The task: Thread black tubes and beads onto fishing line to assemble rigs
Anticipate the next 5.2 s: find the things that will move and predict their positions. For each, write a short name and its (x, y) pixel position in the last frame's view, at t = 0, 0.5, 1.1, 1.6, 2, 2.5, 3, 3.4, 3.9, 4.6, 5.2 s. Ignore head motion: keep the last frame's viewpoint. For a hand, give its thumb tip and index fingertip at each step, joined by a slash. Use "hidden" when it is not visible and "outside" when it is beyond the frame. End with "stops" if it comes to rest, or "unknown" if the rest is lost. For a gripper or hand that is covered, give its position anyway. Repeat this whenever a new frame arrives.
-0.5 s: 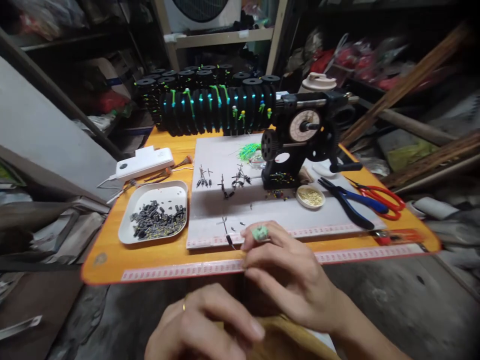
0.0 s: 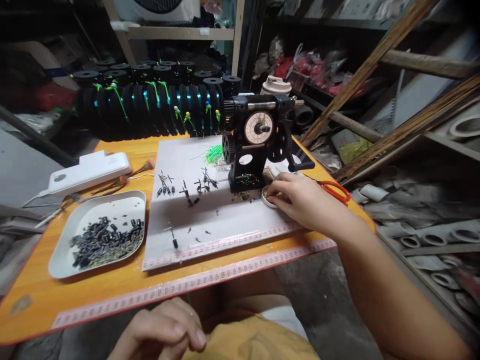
fishing line rig with black tube: (181, 252) (184, 244) (188, 254) (183, 255) (180, 256) (188, 242) (196, 256) (192, 262) (194, 263) (191, 249) (205, 259)
small brass swivel: hidden (260, 244) (238, 315) (232, 324) (227, 343) hidden hidden hidden (207, 305) (207, 288) (217, 282)
right hand: (271, 194)/(267, 201) (261, 247)/(263, 246) (242, 319)/(242, 309) (234, 327)/(238, 323) (240, 355)/outside (241, 315)/(229, 347) (239, 316)/(239, 333) (216, 308)/(229, 293) (212, 298)/(232, 289) (222, 278)/(215, 281) (238, 284)/(232, 296)

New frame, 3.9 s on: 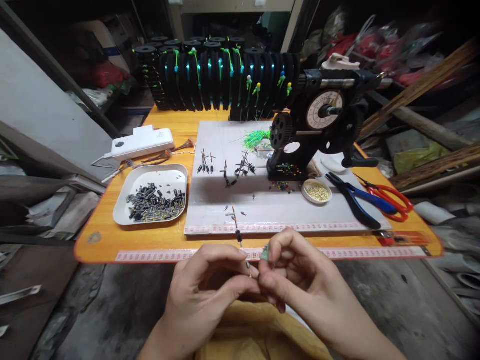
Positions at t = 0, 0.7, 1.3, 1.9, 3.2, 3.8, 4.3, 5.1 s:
fishing line rig with black tube: (239, 236) (238, 222) (254, 233) (266, 229) hidden (247, 218) (236, 204) hidden
small brass swivel: (251, 274) (254, 259) (265, 256) (281, 263) hidden hidden hidden hidden
left hand: (248, 283)/(244, 265) (241, 254)/(257, 236) (245, 259)/(255, 229) (269, 250)/(284, 249) (270, 247)/(280, 268) (246, 244)/(259, 262) (245, 228)/(259, 229) (248, 225)/(264, 229)
right hand: (258, 269)/(273, 268) (266, 255)/(259, 256) (285, 264)/(287, 271) (293, 255)/(307, 253) (303, 251)/(332, 227) (292, 246)/(285, 254) (286, 238)/(289, 236) (277, 241)/(270, 251)

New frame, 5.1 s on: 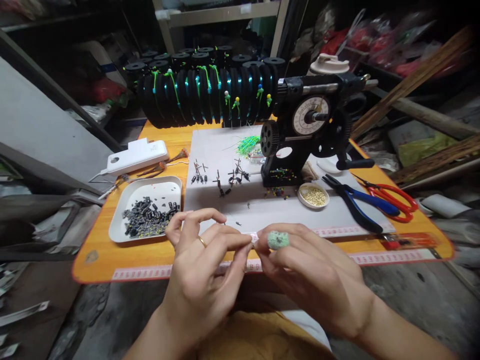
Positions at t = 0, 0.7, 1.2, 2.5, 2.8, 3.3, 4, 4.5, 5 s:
fishing line rig with black tube: hidden hidden hidden hidden (224, 237) (220, 237) (235, 246) (237, 249) (232, 244)
small brass swivel: hidden hidden hidden hidden hidden hidden (244, 264) (248, 274) (249, 270)
left hand: (239, 240)/(254, 245) (235, 247)/(246, 254) (233, 254)/(239, 266) (227, 256)/(228, 263) (229, 257)/(239, 265) (240, 265)/(251, 269) (239, 264)/(241, 272) (244, 269)/(245, 278) (245, 270)/(248, 280)
right hand: (270, 255)/(262, 267) (257, 247)/(248, 245) (251, 263)/(251, 287) (253, 258)/(235, 260) (258, 258)/(250, 260) (258, 261)/(256, 267) (253, 266)/(249, 277) (250, 272)/(252, 283) (254, 273)/(255, 276)

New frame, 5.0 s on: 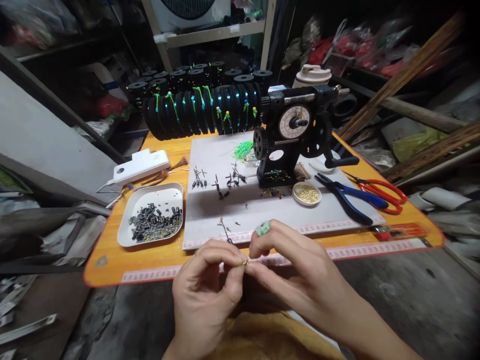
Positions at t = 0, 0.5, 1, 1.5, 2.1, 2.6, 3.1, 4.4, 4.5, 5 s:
fishing line rig with black tube: (229, 240) (237, 241) (231, 234) (236, 231) (232, 227) (230, 219) (234, 219) (247, 220) (249, 218) (258, 219)
left hand: (242, 262)/(244, 269) (246, 265)/(240, 268) (245, 254)/(245, 260) (248, 255)/(241, 258) (244, 249)/(246, 252) (236, 239)/(241, 238) (235, 235)/(239, 238) (239, 232)/(244, 237) stops
right hand: (251, 264)/(251, 266) (261, 265)/(245, 263) (263, 257)/(252, 255) (258, 259)/(247, 255) (258, 249)/(255, 252) (255, 234)/(252, 239) (256, 233)/(255, 239) (269, 232)/(268, 237) (270, 232)/(270, 236) (275, 233)/(276, 237)

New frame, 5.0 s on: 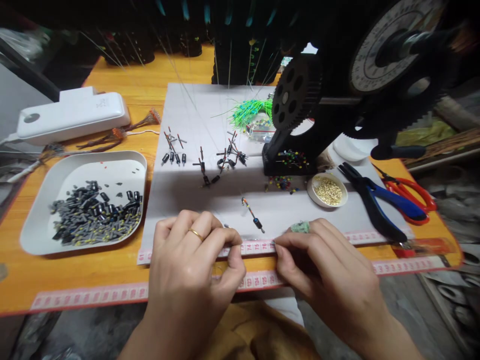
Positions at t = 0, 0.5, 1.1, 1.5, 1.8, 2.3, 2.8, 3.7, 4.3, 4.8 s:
fishing line rig with black tube: (257, 222) (262, 221) (241, 225) (244, 229) (248, 225) (248, 220) (259, 221) (264, 221) (263, 219) (240, 252)
left hand: (227, 240)/(235, 247) (226, 240)/(232, 248) (254, 274)/(272, 293) (250, 272)/(261, 285) (249, 273)/(265, 267) (229, 246)/(235, 253) (226, 243)/(231, 250) (225, 243)/(230, 250) (224, 242)/(229, 250) (231, 324)/(232, 338)
right hand: (280, 243)/(280, 251) (283, 242)/(286, 253) (283, 252)/(283, 265) (283, 260)/(285, 263) (290, 260)/(288, 274) (280, 248)/(281, 257) (277, 246)/(281, 254) (280, 244)/(284, 253) (282, 244)/(285, 256) (280, 302)/(272, 319)

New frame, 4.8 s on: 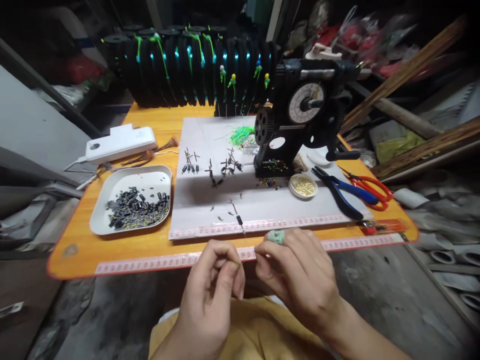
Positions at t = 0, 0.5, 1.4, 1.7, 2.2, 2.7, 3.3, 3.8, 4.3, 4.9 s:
fishing line rig with black tube: (239, 220) (239, 247) (218, 241) (223, 239) (237, 235) (229, 236) (223, 250) (220, 243) (230, 249) (222, 248)
red-handled scissors: (372, 190) (372, 190) (372, 190) (372, 190) (378, 183) (375, 295) (297, 337) (341, 245) (370, 183) (400, 195)
left hand: (235, 255)/(237, 271) (255, 267)/(256, 280) (243, 258)/(249, 266) (256, 252)/(259, 256) (270, 247)/(262, 252) (254, 246)/(268, 261) (245, 259)/(265, 275) (235, 254)/(252, 271) (248, 265)/(258, 278) (236, 264)/(247, 279)
right hand: (266, 249)/(261, 258) (261, 300)/(261, 299) (256, 296)/(251, 295) (267, 301)/(263, 323) (387, 192)/(368, 185) (360, 278)/(345, 244) (274, 340)/(249, 325) unknown

